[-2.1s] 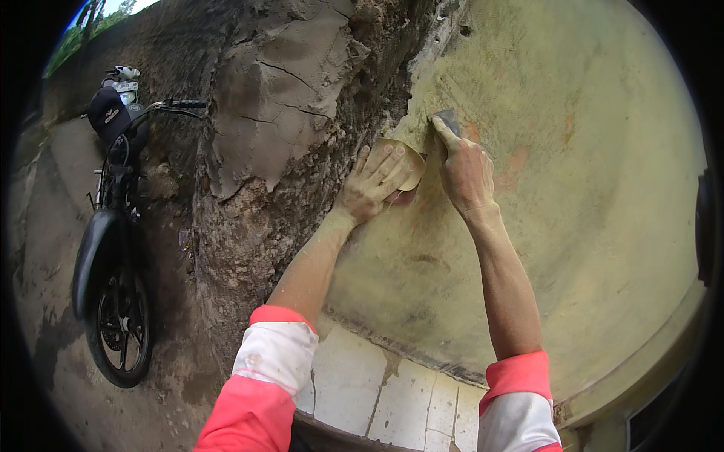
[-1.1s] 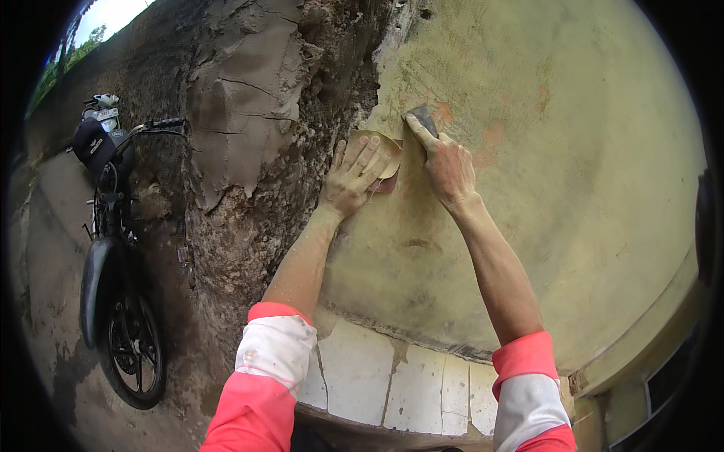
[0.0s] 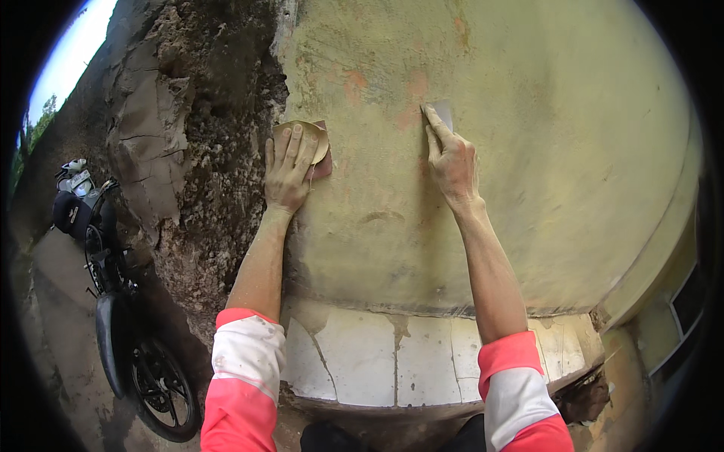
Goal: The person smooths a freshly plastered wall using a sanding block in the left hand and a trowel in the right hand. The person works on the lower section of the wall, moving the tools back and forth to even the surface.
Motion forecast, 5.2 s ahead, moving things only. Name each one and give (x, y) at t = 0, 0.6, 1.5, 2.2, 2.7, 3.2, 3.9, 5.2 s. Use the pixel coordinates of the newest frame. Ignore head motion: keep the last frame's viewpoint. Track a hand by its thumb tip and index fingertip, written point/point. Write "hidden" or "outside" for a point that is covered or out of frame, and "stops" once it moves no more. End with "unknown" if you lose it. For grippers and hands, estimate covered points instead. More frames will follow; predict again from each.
metal scraper with orange handle: (440, 120) (435, 150) (426, 58) (438, 111) (439, 112) (442, 93) (445, 81) (472, 51)
right hand: (430, 141)/(427, 114) (426, 152)/(421, 128) (416, 75)/(411, 56) (433, 129)/(424, 102) (430, 127)/(421, 102) (432, 101)/(426, 79) (436, 89)/(430, 70) (462, 63)/(455, 46)

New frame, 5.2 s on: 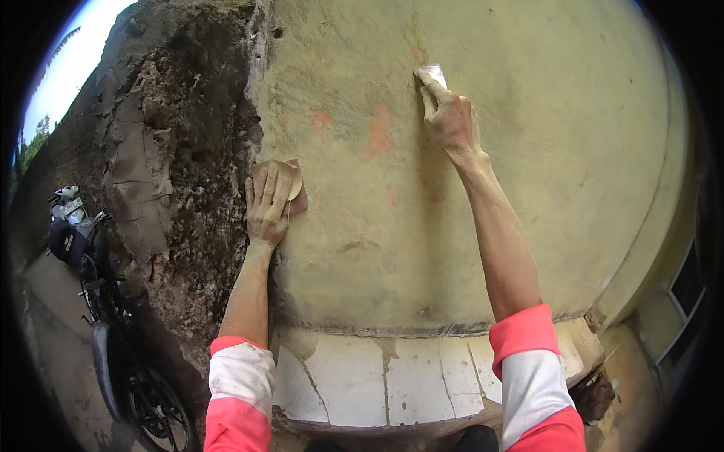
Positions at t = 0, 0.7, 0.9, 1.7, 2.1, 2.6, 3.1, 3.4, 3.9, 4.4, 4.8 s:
folded sandpaper sheet: (283, 185) (281, 187) (279, 190) (280, 188) (280, 189) (357, 130) (346, 136) (351, 133) (347, 136) (353, 133) (354, 134)
metal scraper with orange handle: (433, 80) (431, 67) (432, 92) (447, 94) (464, 70) (470, 15) (481, 147) (496, 170) (501, 124) (512, 137) (516, 138)
left hand: (286, 198)/(287, 174) (284, 199)/(287, 176) (284, 198)/(285, 175) (285, 200)/(283, 176) (283, 200)/(283, 176) (363, 149)/(369, 119) (356, 152)/(358, 122) (356, 148)/(361, 120) stops
right hand: (424, 94)/(418, 77) (423, 82)/(416, 66) (421, 91)/(414, 74) (435, 96)/(429, 80) (455, 73)/(450, 62) (460, 23)/(456, 17) (473, 162)/(473, 142) (486, 168)/(486, 149) (495, 138)/(491, 119) (502, 141)/(499, 122) (508, 140)/(503, 120)

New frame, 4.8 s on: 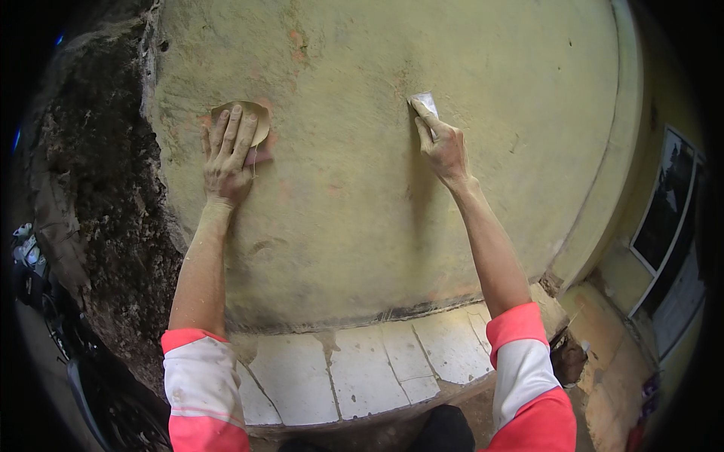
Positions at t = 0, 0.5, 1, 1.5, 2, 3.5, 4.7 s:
metal scraper with orange handle: (425, 107) (416, 63) (415, 111) (412, 95) (425, 97) (364, 199) (371, 228)
right hand: (416, 110)/(409, 90) (408, 79)/(401, 61) (409, 120)/(402, 99) (406, 114)/(396, 94) (416, 118)/(415, 97) (360, 220)/(351, 197) (365, 240)/(349, 222)

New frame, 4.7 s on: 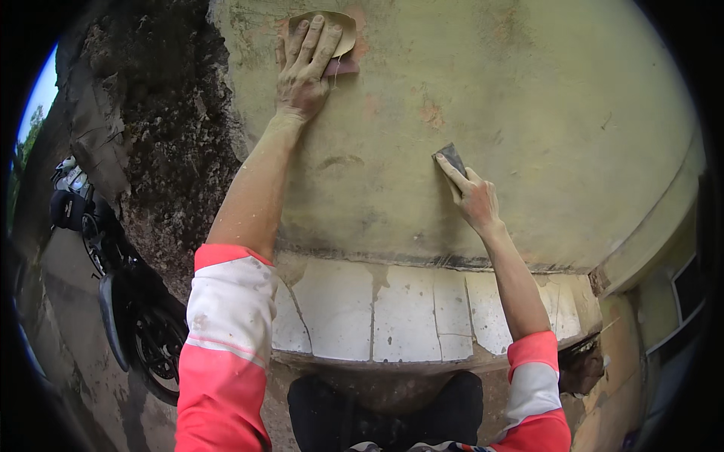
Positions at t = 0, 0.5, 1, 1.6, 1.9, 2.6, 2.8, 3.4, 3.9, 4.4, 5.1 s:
folded sandpaper sheet: (328, 41) (326, 43) (326, 49) (329, 55) (331, 55) (333, 48) (332, 48) (329, 57) (320, 45) (328, 40) (319, 46)
metal scraper with orange handle: (452, 162) (396, 159) (402, 170) (426, 175) (383, 167) (359, 167) (409, 193) (387, 195) (395, 204) (344, 188) (385, 173)
left hand: (341, 61)/(341, 29) (329, 58)/(331, 29) (324, 56)/(326, 29) (325, 54)/(328, 25) (326, 55)/(329, 25) (332, 55)/(333, 25) (327, 54)/(328, 24) (322, 54)/(326, 24) (318, 56)/(323, 27) (327, 55)/(331, 23) (327, 62)/(327, 32)
right hand: (443, 173)/(431, 150) (413, 180)/(383, 157) (420, 186)/(392, 166) (428, 180)/(439, 178) (388, 174)/(401, 172) (364, 175)/(375, 170) (411, 197)/(422, 196) (389, 200)/(402, 199) (392, 206)/(401, 205) (344, 194)/(357, 192) (387, 178)/(399, 181)

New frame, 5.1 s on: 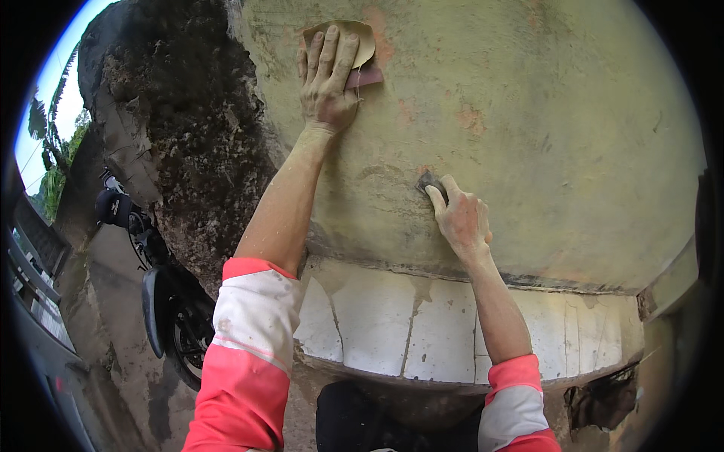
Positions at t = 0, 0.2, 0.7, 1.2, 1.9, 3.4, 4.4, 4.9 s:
metal scraper with orange handle: (431, 185) (469, 187) (458, 169) (447, 157) (428, 123) (442, 121) (449, 156) (409, 150)
right hand: (433, 191)/(446, 195) (464, 186)/(477, 192) (457, 170)/(468, 179) (447, 158)/(456, 171) (430, 127)/(448, 139) (435, 122)/(455, 126) (450, 159)/(462, 162) (409, 152)/(422, 153)

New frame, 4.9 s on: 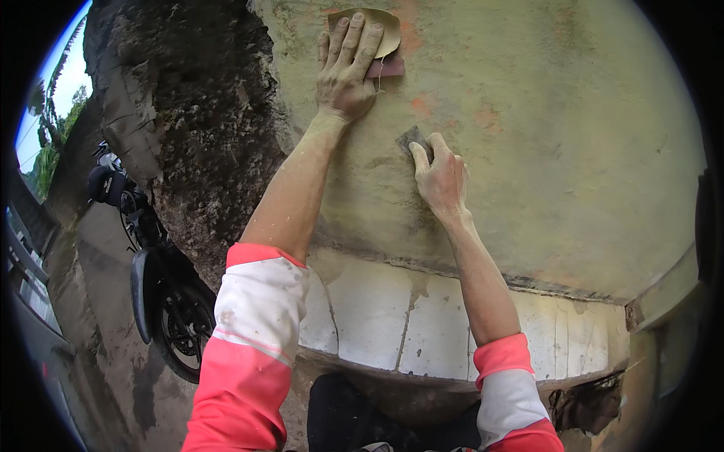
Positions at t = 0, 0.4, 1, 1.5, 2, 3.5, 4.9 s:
folded sandpaper sheet: (372, 41) (370, 40) (367, 40) (371, 39) (365, 43) (293, 80) (289, 82)
metal scraper with orange handle: (415, 145) (414, 124) (419, 155) (400, 152) (437, 181) (400, 118) (374, 111)
right hand: (415, 147)/(427, 149) (412, 124)/(422, 130) (416, 153)/(427, 160) (400, 152)/(412, 159) (436, 182)/(445, 188) (410, 135)/(385, 113) (381, 119)/(388, 107)

